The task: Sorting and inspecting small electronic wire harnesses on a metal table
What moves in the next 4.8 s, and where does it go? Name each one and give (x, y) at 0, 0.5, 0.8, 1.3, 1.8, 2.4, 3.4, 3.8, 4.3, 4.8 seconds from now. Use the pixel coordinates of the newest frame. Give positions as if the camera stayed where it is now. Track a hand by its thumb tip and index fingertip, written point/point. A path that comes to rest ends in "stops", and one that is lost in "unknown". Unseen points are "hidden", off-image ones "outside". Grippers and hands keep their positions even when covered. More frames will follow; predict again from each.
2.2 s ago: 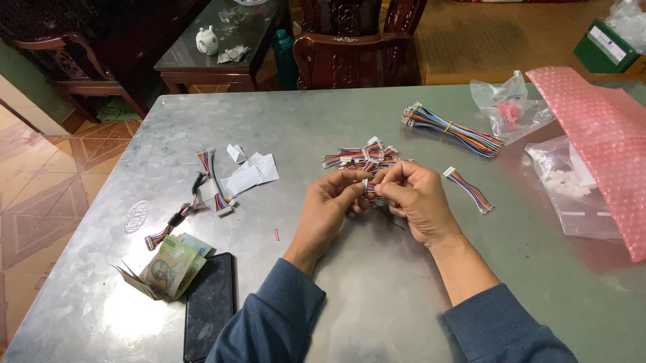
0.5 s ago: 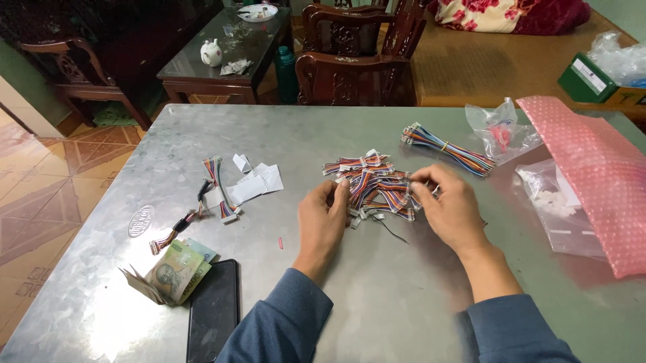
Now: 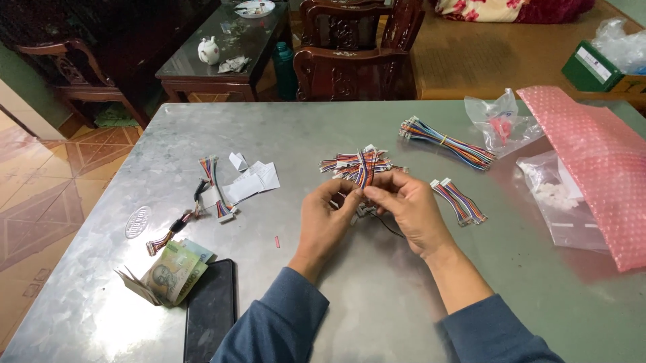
short multicolored wire harness: (364, 174) (367, 179) (397, 179) (390, 179) (384, 181) (378, 183) stops
left hand: (358, 192)/(360, 192) (357, 202)/(357, 202) (363, 220)/(350, 218) (359, 209)/(352, 209) (349, 185)/(358, 178) (358, 189)/(361, 188) (353, 185)/(356, 176) (351, 184)/(358, 181) (356, 189)/(362, 180) (360, 186)/(364, 184)
right hand: (365, 189)/(366, 183) (370, 178)/(372, 178) (389, 172)/(393, 173) (384, 184)/(385, 180) (372, 184)/(373, 182) (367, 191)/(370, 189) stops

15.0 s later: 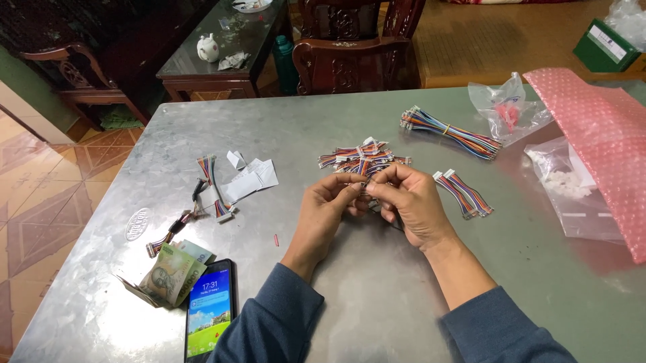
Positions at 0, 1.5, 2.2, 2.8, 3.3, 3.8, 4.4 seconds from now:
short multicolored wire harness: (374, 184) (373, 190) (371, 193) (455, 184) (469, 194) stops
short multicolored wire harness: hidden hidden hidden (386, 202) (379, 200) (381, 186) (376, 194)
small white connector housing: (363, 188) (361, 189) (363, 189) (444, 175) stops
left hand: (357, 184)/(364, 178) (359, 190)/(365, 179) (359, 189)/(369, 178) (337, 178)/(344, 176) (331, 192)/(342, 180) (340, 193)/(346, 186) (343, 192)/(349, 192)
right hand: (367, 187)/(374, 187) (372, 191)/(380, 189) (371, 195)/(378, 192) (445, 181)/(455, 183) (392, 194)/(387, 179) (390, 172)/(388, 173) (356, 217)/(382, 221)

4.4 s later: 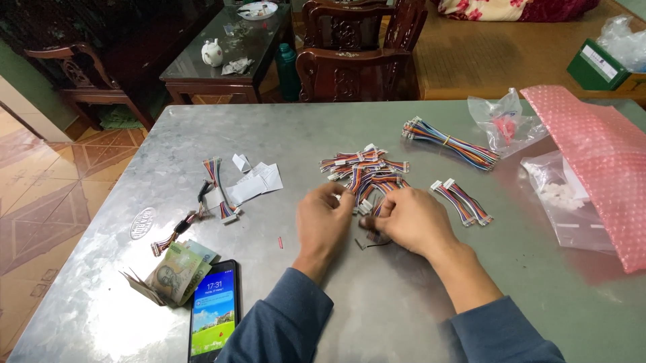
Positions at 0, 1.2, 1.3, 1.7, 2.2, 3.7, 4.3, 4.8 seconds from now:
short multicolored wire harness: (382, 200) (368, 176) (370, 177) (386, 180) (404, 177) (382, 185) stops
small white connector housing: hidden (372, 221) (372, 221) (372, 221) (369, 222) (362, 188) (363, 190) (368, 194)
left hand: (348, 197)/(353, 198) (363, 191)/(368, 193) (364, 192)/(370, 196) (369, 204)/(374, 205) (375, 226)/(370, 219) (358, 189)/(363, 176) (357, 191)/(364, 180) (365, 191)/(366, 185)
right hand: (360, 222)/(385, 226) (376, 183)/(377, 188) (375, 182)/(378, 186) (376, 179)/(377, 180) (384, 178)/(388, 179) (367, 196)/(371, 191) (369, 191)/(372, 193) (373, 193)/(376, 191)

